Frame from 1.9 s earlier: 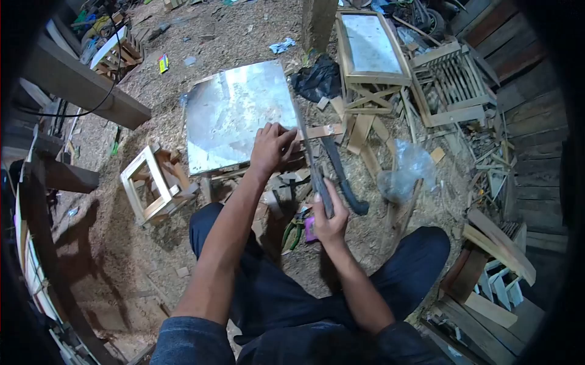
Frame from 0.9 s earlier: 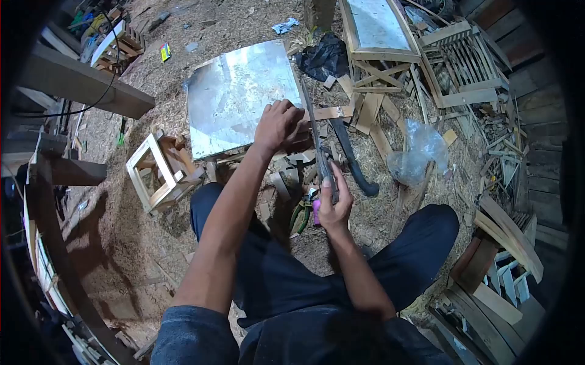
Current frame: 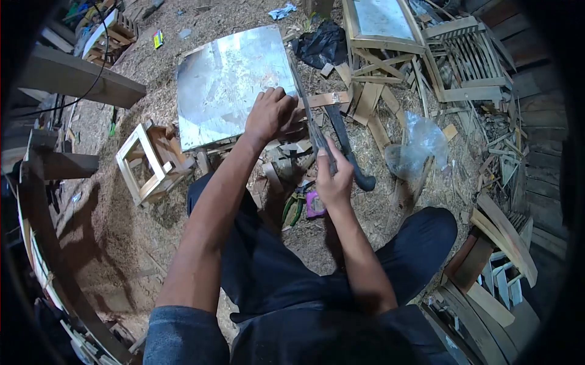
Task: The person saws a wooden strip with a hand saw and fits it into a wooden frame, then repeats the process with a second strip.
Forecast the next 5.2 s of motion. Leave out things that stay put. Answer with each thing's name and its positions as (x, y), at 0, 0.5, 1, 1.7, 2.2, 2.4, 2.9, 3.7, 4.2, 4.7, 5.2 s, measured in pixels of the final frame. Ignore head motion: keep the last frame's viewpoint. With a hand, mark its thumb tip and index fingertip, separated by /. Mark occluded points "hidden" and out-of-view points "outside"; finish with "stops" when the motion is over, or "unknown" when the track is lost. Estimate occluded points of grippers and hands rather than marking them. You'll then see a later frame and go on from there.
hand saw: (311, 123) (311, 124) (312, 123) (314, 134) (312, 128) (317, 144) (312, 128) (316, 140) (313, 130) (313, 120) (312, 118)
left hand: (297, 108)/(295, 100) (294, 111)/(293, 99) (295, 110)/(294, 97) (296, 111)/(295, 98) (294, 111)/(296, 97) (296, 112)/(296, 100) (296, 110)/(295, 97) (295, 113)/(296, 99) (295, 108)/(295, 96) (299, 109)/(298, 99) (295, 86)/(289, 93)
right hand: (322, 151)/(325, 137) (325, 153)/(324, 139) (323, 155)/(324, 138) (326, 163)/(327, 145) (322, 158)/(325, 142) (327, 171)/(329, 152) (324, 161)/(325, 146) (325, 172)/(327, 154) (323, 159)/(326, 143) (323, 150)/(324, 136) (324, 150)/(325, 136)

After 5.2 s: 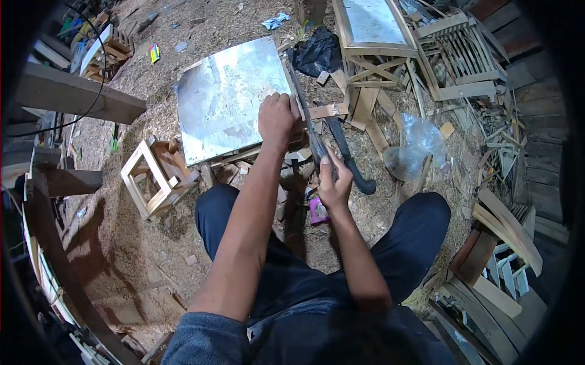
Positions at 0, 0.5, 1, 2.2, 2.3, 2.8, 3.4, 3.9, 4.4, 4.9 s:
hand saw: (311, 130) (312, 132) (319, 156) (315, 142) (317, 153) (316, 143) (316, 145) (318, 139) (317, 150) (316, 137)
short wooden strip: (308, 113) (307, 112) (310, 115) (309, 117) (311, 117) (307, 111) (303, 112) (302, 109) (302, 113) (298, 101)
left hand: (293, 98)/(287, 104) (291, 97)/(286, 104) (294, 97)/(288, 106) (293, 99)/(288, 107) (293, 100)/(287, 106) (291, 101)/(286, 107) (295, 117)/(288, 110) (295, 117)/(293, 106) (296, 118)/(294, 103) (293, 109)/(288, 97)
right hand: (324, 159)/(324, 145) (326, 160)/(327, 144) (330, 180)/(331, 160) (326, 174)/(326, 158) (329, 183)/(328, 168) (326, 174)/(326, 160) (330, 178)/(331, 162) (331, 167)/(331, 150) (327, 178)/(329, 159) (329, 166)/(329, 152)

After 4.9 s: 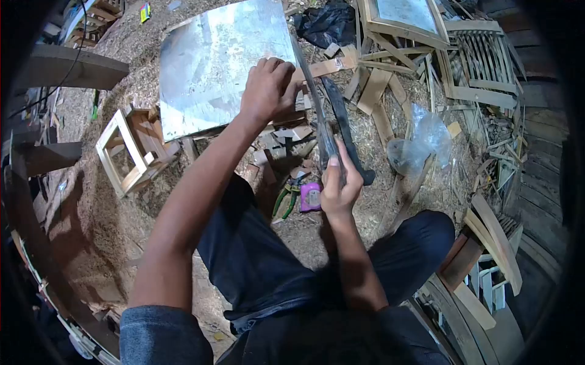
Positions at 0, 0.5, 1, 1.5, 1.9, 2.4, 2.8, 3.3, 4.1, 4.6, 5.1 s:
hand saw: (321, 120) (323, 137) (319, 112) (319, 111) (320, 112) (325, 134) (320, 120) (324, 132) (321, 96) (331, 125) (321, 102)
short wooden strip: (303, 73) (307, 85) (307, 82) (308, 82) (307, 83) (308, 85) (307, 85) (307, 86) (307, 82) stops
left hand: (297, 82)/(292, 67) (298, 91)/(296, 75) (299, 87)/(297, 75) (300, 91)/(297, 77) (299, 92)/(299, 75) (299, 89)/(299, 74) (300, 95)/(300, 78) (300, 89)/(299, 73) stops
right hand: (333, 159)/(335, 140) (334, 178)/(335, 155) (334, 145)/(331, 127) (335, 147)/(332, 130) (334, 156)/(333, 137) (338, 174)/(338, 149) (333, 156)/(334, 133) (335, 166)/(335, 144) (337, 125)/(338, 111) (345, 167)/(345, 148) (335, 138)/(334, 120)

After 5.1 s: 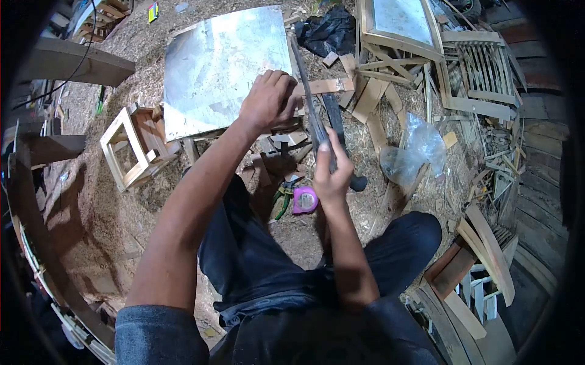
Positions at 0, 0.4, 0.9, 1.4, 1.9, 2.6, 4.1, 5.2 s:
hand saw: (312, 111) (311, 105) (316, 103) (325, 107) (305, 133) (304, 146) (273, 151) (273, 151)
short wooden strip: (303, 89) (302, 89) (295, 81) (294, 83) (238, 126) (262, 173) (126, 165) (131, 171)
left hand: (293, 96)/(292, 83) (293, 96)/(290, 84) (292, 88)/(286, 80) (295, 87)/(288, 75) (239, 129)/(235, 119) (262, 180)/(257, 163) (112, 171)/(120, 168) (125, 185)/(120, 177)
right hand: (323, 145)/(324, 128) (322, 134)/(324, 121) (342, 134)/(331, 123) (330, 143)/(330, 127) (293, 164)/(302, 147) (297, 181)/(306, 169) (137, 159)/(136, 152) (140, 163)/(134, 153)

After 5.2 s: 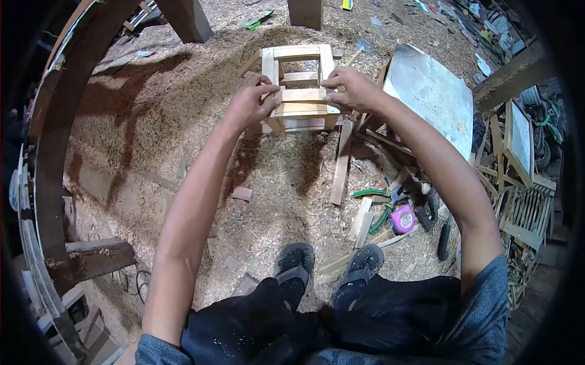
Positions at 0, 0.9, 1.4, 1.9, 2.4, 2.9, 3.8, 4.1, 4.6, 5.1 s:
short wooden strip: (303, 95) (309, 94) (305, 89) (302, 87) (297, 83) (300, 82) (302, 89) (297, 88) (287, 85) (288, 96)
left hand: (278, 100)/(277, 89) (307, 102)/(301, 88) (304, 98)/(296, 83) (300, 95)/(292, 78) (274, 81)/(279, 72) (282, 89)/(281, 76) (293, 97)/(289, 81) (293, 97)/(288, 81) (283, 97)/(274, 74) (284, 101)/(276, 87)
right hand: (327, 98)/(323, 85) (323, 92)/(319, 88) (318, 85)/(317, 81) (317, 78)/(315, 70) (316, 79)/(316, 77) (315, 78)/(318, 75) (315, 88)/(319, 84) (308, 97)/(308, 85) (297, 91)/(297, 79) (300, 101)/(299, 90)

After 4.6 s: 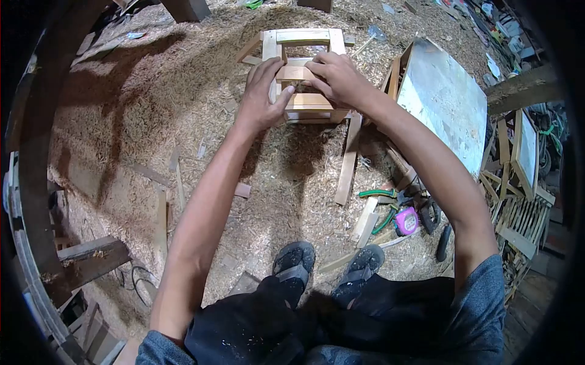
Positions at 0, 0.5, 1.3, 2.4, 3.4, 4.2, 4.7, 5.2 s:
short wooden strip: (295, 73) (297, 86) (319, 87) (313, 92) (293, 91) (312, 89) (308, 90) (296, 89)
left hand: (290, 88)/(282, 60) (291, 92)/(283, 75) (314, 116)/(315, 74) (307, 121)/(300, 78) (275, 76)/(281, 82) (293, 84)/(292, 81) (290, 81)/(286, 82) (288, 75)/(279, 86)
right hand: (307, 81)/(307, 67) (310, 93)/(309, 80) (329, 109)/(327, 78) (334, 97)/(336, 94) (307, 97)/(300, 85) (324, 109)/(326, 81) (322, 118)/(322, 84) (311, 95)/(305, 83)

